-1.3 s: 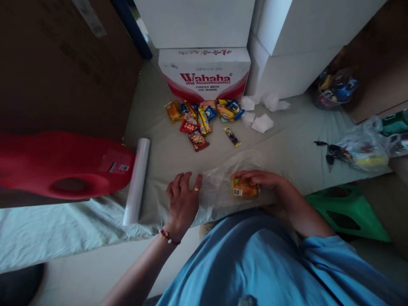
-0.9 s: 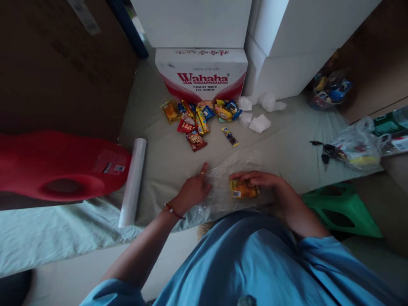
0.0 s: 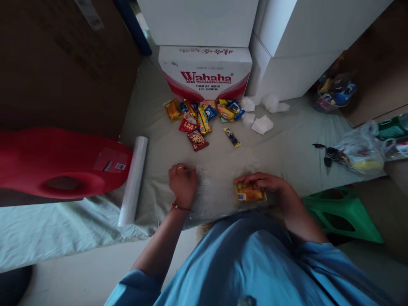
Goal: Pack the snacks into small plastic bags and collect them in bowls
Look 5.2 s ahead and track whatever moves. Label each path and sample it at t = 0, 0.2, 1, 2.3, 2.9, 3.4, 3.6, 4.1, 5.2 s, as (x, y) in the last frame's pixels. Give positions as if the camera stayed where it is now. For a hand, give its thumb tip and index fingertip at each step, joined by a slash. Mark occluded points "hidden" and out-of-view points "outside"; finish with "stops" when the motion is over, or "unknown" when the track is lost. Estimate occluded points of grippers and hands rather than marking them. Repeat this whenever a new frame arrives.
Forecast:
yellow snack packet with barcode: (250, 192) (250, 192) (254, 164) (239, 171) (241, 170) (233, 174) (236, 174) (235, 168) (226, 163)
small clear plastic bag: (220, 187) (226, 187) (236, 181) (228, 171) (233, 164) (233, 172) (228, 176) (240, 167) (226, 162)
left hand: (191, 169)/(192, 170) (207, 182)/(211, 180) (223, 183)/(228, 170) (197, 167)/(196, 166) (233, 180)/(240, 169) (225, 185)/(235, 185) (195, 173)/(202, 174) (224, 171)/(223, 173) (227, 187)/(235, 183)
right hand: (256, 187)/(246, 188) (255, 188)/(246, 188) (257, 151)/(252, 156) (254, 155)/(253, 156) (231, 148)/(230, 148) (240, 179)/(230, 178) (240, 179)/(230, 181) (238, 179)/(229, 179) (225, 167)/(226, 164)

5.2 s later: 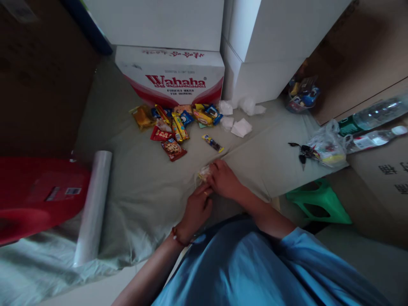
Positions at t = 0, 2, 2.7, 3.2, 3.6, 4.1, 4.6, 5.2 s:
yellow snack packet with barcode: (205, 173) (266, 106) stops
small clear plastic bag: (204, 173) (266, 106) stops
black smartphone: hidden hidden hidden hidden hidden hidden (345, 188) (298, 124)
left hand: (209, 197)/(218, 192) (186, 207)/(192, 209) (185, 208)/(193, 209) (185, 207)/(193, 210) (186, 207)/(193, 208) (188, 147)/(189, 136) (184, 145)/(188, 134) (185, 146)/(186, 132)

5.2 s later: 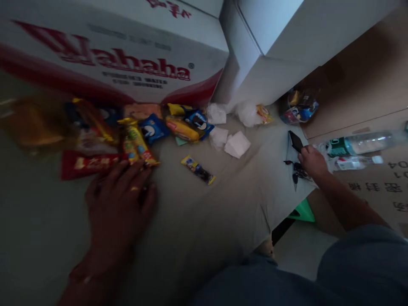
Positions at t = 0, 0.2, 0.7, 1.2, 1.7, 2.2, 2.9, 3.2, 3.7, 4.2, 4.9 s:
black smartphone: (296, 143) (299, 147) (288, 181) (296, 173) (298, 169) (297, 176) (299, 180) stops
small clear plastic bag: (219, 138) (219, 138) (219, 138) (219, 138) (219, 138) (219, 138) (219, 138) (221, 139) (222, 204) (217, 207) (225, 240)
left hand: (154, 185)/(156, 160) (158, 184)/(160, 155) (163, 187)/(165, 162) (159, 186)/(157, 168) (160, 186)/(156, 170) (159, 186)/(156, 171) (163, 207)/(167, 200) (206, 208)/(206, 208) (204, 206)/(200, 207) (209, 206)/(207, 204) (221, 218)/(214, 210)
right hand: (300, 155)/(301, 155) (304, 160)/(304, 158) (298, 201)/(296, 193) (308, 189)/(304, 183) (307, 186)/(304, 183) (304, 195)/(301, 192) (243, 142)/(238, 140) (220, 142)/(221, 146) (234, 212)/(232, 203) (229, 218)/(230, 212) (218, 228)/(224, 225)

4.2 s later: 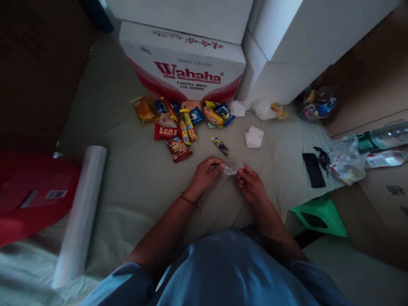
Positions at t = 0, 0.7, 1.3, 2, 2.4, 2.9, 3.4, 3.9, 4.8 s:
small clear plastic bag: (231, 167) (235, 190) (234, 191) (236, 180) (231, 176) (236, 174) (235, 176) (226, 194) (225, 178)
left hand: (225, 165)/(224, 167) (233, 170)/(229, 170) (232, 173)/(229, 176) (227, 169)/(222, 168) (223, 161)/(218, 162) (232, 169)/(224, 177) (206, 171)/(207, 176) (191, 188)/(184, 182) (206, 187)/(204, 168)
right hand: (238, 172)/(240, 173) (230, 179)/(235, 183) (229, 180)/(234, 186) (256, 164)/(257, 167) (240, 171)/(239, 173) (245, 168)/(246, 170) (261, 169)/(260, 172) (249, 172)/(250, 176) (254, 155)/(254, 157)

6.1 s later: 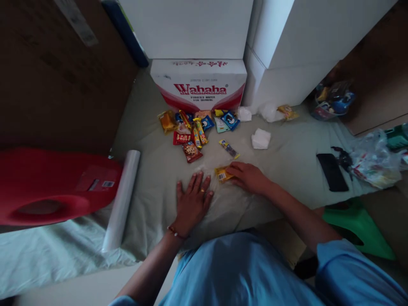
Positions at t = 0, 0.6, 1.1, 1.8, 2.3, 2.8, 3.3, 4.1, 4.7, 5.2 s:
small clear plastic bag: (226, 185) (226, 185) (234, 188) (228, 176) (221, 178) (222, 182) (239, 174) (239, 175) (240, 178) (217, 179)
yellow-orange snack packet: (225, 173) (231, 178) (231, 178) (231, 178) (224, 178) (229, 180) (233, 176) (231, 175) (233, 177) (217, 179)
left hand: (211, 191)/(211, 176) (201, 200)/(203, 183) (200, 208)/(205, 206) (205, 190)/(214, 180) (224, 189)/(230, 183) (186, 176)/(193, 175) (225, 181)/(226, 183) (231, 194)/(239, 178) (233, 195)/(242, 180) (227, 199)/(234, 196)
right hand: (234, 182)/(227, 171) (250, 190)/(244, 174) (265, 201)/(259, 201) (227, 159)/(219, 149) (229, 178)/(225, 178) (232, 186)/(224, 184) (233, 190)/(227, 188) (259, 168)/(256, 168) (258, 175)/(259, 174) (220, 175)/(219, 176)

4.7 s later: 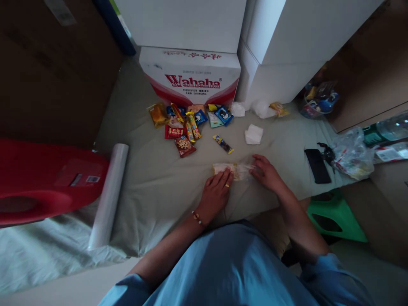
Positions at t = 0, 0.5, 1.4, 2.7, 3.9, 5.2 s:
small clear plastic bag: (233, 172) (210, 172) (287, 148) (268, 110) (264, 110) (264, 110)
yellow-orange snack packet: (226, 171) (210, 172) (288, 148) (268, 110) (264, 110) (264, 110)
small clear plastic bag: (254, 134) (254, 134) (254, 134) (254, 134) (232, 149) (230, 172)
left hand: (225, 188)/(234, 174) (220, 192)/(227, 189) (192, 174)/(196, 170) (234, 154)/(240, 151) (217, 163)/(217, 159) (213, 169)/(211, 168)
right hand: (250, 169)/(250, 168) (213, 169)/(212, 170) (294, 151)/(302, 147) (268, 115)/(272, 112) (236, 155)/(241, 156) (252, 164)/(253, 164)

